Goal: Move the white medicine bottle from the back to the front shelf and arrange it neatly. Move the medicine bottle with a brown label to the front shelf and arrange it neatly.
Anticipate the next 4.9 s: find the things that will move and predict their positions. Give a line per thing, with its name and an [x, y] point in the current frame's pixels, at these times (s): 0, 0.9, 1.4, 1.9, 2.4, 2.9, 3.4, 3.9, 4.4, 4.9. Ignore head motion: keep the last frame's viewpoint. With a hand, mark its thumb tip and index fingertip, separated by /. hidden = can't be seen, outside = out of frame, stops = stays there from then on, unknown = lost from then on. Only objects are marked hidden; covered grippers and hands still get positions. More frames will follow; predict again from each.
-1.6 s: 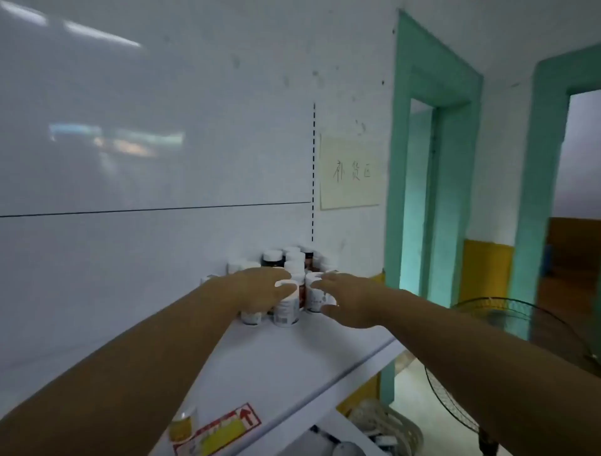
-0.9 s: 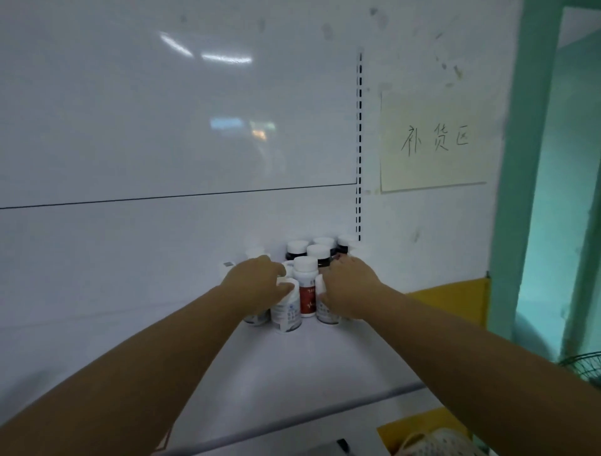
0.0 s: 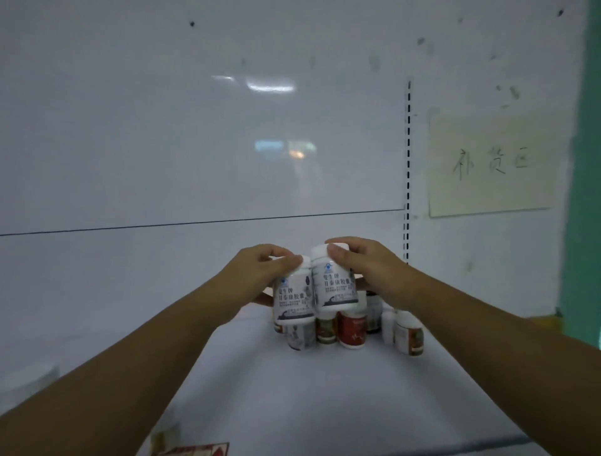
white medicine bottle: [293, 291] outside outside outside outside outside outside outside stops
white medicine bottle: [333, 279] outside outside outside outside outside outside outside stops
left hand: [298, 257]/[296, 261] outside outside outside outside outside outside outside outside [236, 388]/[259, 349]
right hand: [327, 247]/[318, 246] outside outside outside outside outside outside outside outside/[23, 367] outside/[282, 386]

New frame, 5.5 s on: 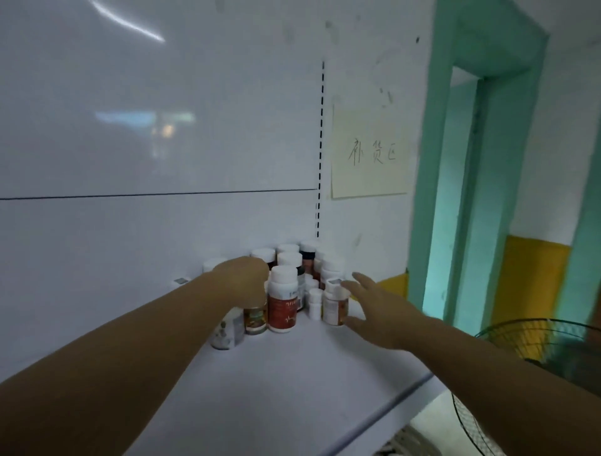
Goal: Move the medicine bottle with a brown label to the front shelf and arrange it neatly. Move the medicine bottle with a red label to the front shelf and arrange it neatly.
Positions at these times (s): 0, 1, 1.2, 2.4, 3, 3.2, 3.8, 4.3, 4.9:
bottle with orange-brown and green label: [254, 313] [247, 287] [131, 344] hidden hidden outside outside hidden hidden
bottle with orange-brown and green label: [335, 303] [291, 268] [216, 304] hidden hidden hidden hidden hidden hidden
left hand: [265, 293]/[264, 282] [251, 246]/[250, 240] [144, 279]/[144, 272] unknown
right hand: [339, 316]/[337, 276] [280, 220]/[260, 255] [188, 242]/[166, 285] unknown

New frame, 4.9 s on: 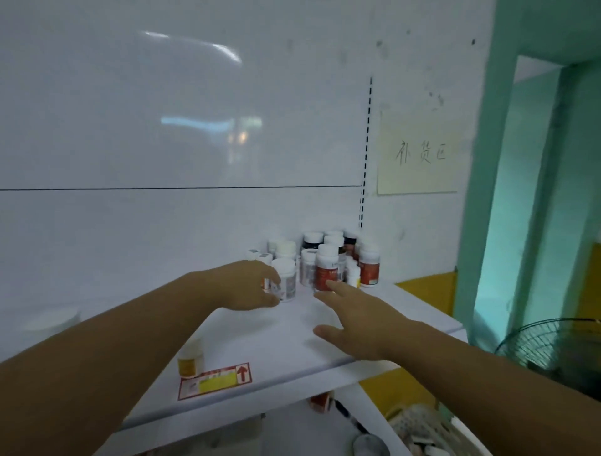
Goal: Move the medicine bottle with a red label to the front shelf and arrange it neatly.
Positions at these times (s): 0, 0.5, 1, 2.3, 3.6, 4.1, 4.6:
white medicine bottle: [284, 279] [282, 281] [287, 285] outside outside outside outside
white bottle with red label: [327, 270] [327, 270] [314, 279] outside outside outside outside
left hand: [283, 296]/[282, 280] [281, 274]/[291, 253] [298, 273]/[290, 259] outside outside unknown
right hand: [312, 324]/[312, 285] [333, 258]/[328, 236] [321, 259]/[320, 245] outside outside outside outside

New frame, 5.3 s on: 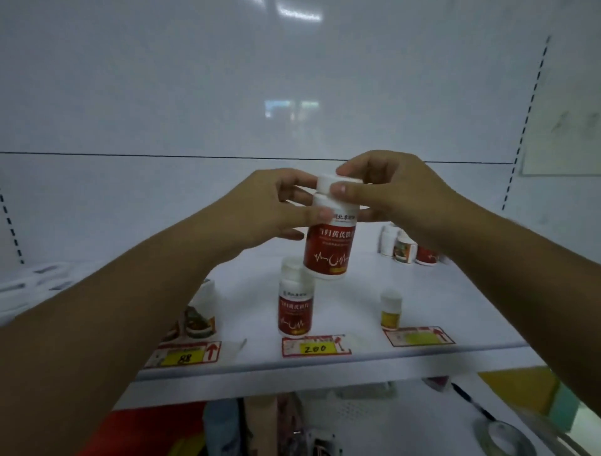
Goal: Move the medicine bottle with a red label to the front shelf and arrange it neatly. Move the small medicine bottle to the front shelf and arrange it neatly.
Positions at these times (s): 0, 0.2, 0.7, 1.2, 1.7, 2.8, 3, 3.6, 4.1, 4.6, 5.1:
white bottle with red label: [332, 228] [356, 247] [329, 293] stops
white bottle with red label: hidden hidden [430, 241] [430, 241] [430, 241] [501, 228] [517, 223] [476, 217] [340, 222] [313, 202] [294, 247]
white bottle with red label: hidden [529, 244] [529, 244] [529, 244] hidden [545, 233] [553, 204] [497, 208] [381, 218] [336, 195] [318, 254]
left hand: [329, 214]/[328, 188] [321, 259]/[326, 230] [305, 284]/[309, 253] [364, 223]/[355, 205] [456, 230]/[451, 213] [495, 197]/[491, 200] [508, 189]/[501, 193] [464, 167]/[422, 170] [316, 151]/[293, 151] [298, 176]/[289, 168] [300, 250]/[296, 240]
right hand: [331, 189]/[332, 176] [354, 218]/[357, 204] [325, 275]/[318, 255] [357, 238]/[352, 223] [496, 221]/[487, 210] [543, 207]/[547, 206] [559, 170]/[548, 165] [470, 164]/[453, 160] [362, 155]/[352, 150] [338, 166]/[335, 158] [315, 246]/[307, 240]

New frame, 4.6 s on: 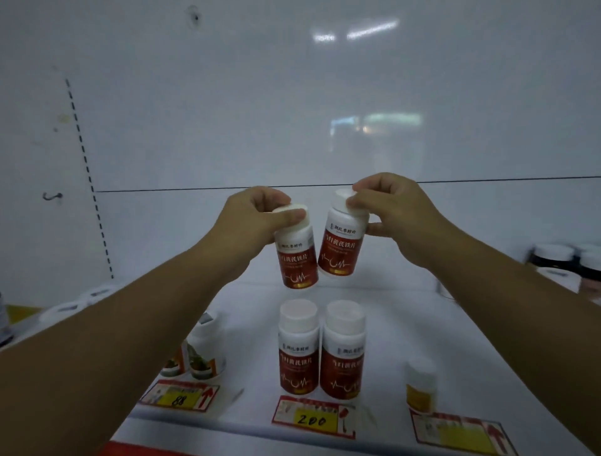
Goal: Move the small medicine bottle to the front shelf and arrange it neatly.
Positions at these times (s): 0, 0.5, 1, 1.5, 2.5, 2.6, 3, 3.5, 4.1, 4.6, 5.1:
white bottle with red label: [296, 248] [299, 293] [296, 299] [308, 299] stops
white bottle with red label: [343, 234] [330, 297] [333, 299] hidden hidden hidden [334, 304] stops
bottle with orange-brown and green label: [474, 285] [474, 285] [474, 285] [478, 288] [488, 295] [494, 297] [568, 325] [578, 326] [470, 309] [429, 319] [432, 317]
small white bottle with yellow label: outside outside outside outside outside outside outside outside [520, 301] [479, 324] [454, 384]
left hand: [300, 212]/[291, 204] [312, 291]/[315, 278] [314, 288]/[317, 284] [443, 231]/[432, 234] [504, 286]/[480, 268] [514, 286]/[482, 265] [595, 282]/[567, 288] [600, 288]/[578, 286] [480, 266]/[475, 257] [439, 278]/[436, 268] [439, 278]/[435, 264]
right hand: [348, 199]/[348, 190] [329, 288]/[321, 280] [330, 294]/[324, 286] [437, 289]/[432, 262] outside outside outside outside/[600, 288] [497, 269]/[480, 267] [474, 284]/[452, 294] [430, 382]/[420, 356]

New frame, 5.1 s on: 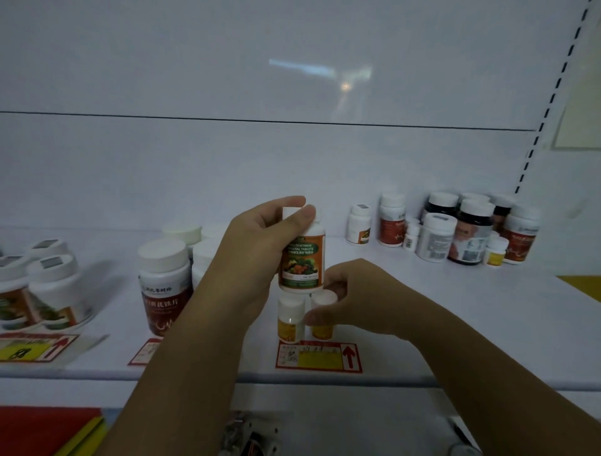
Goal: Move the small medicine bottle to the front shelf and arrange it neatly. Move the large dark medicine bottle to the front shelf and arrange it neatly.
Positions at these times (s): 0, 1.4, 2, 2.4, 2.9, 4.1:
bottle with orange-brown and green label: [301, 252] [1, 200] [89, 248] [81, 250] hidden hidden
left hand: [308, 211]/[310, 199] [2, 202]/[9, 153] [41, 223]/[64, 231] [56, 221]/[79, 221] [160, 166]/[199, 160] [466, 223]/[441, 215]
right hand: [299, 314]/[300, 292] outside [72, 248]/[95, 239] [58, 247]/[85, 236] [224, 203]/[233, 166] [460, 209]/[473, 196]

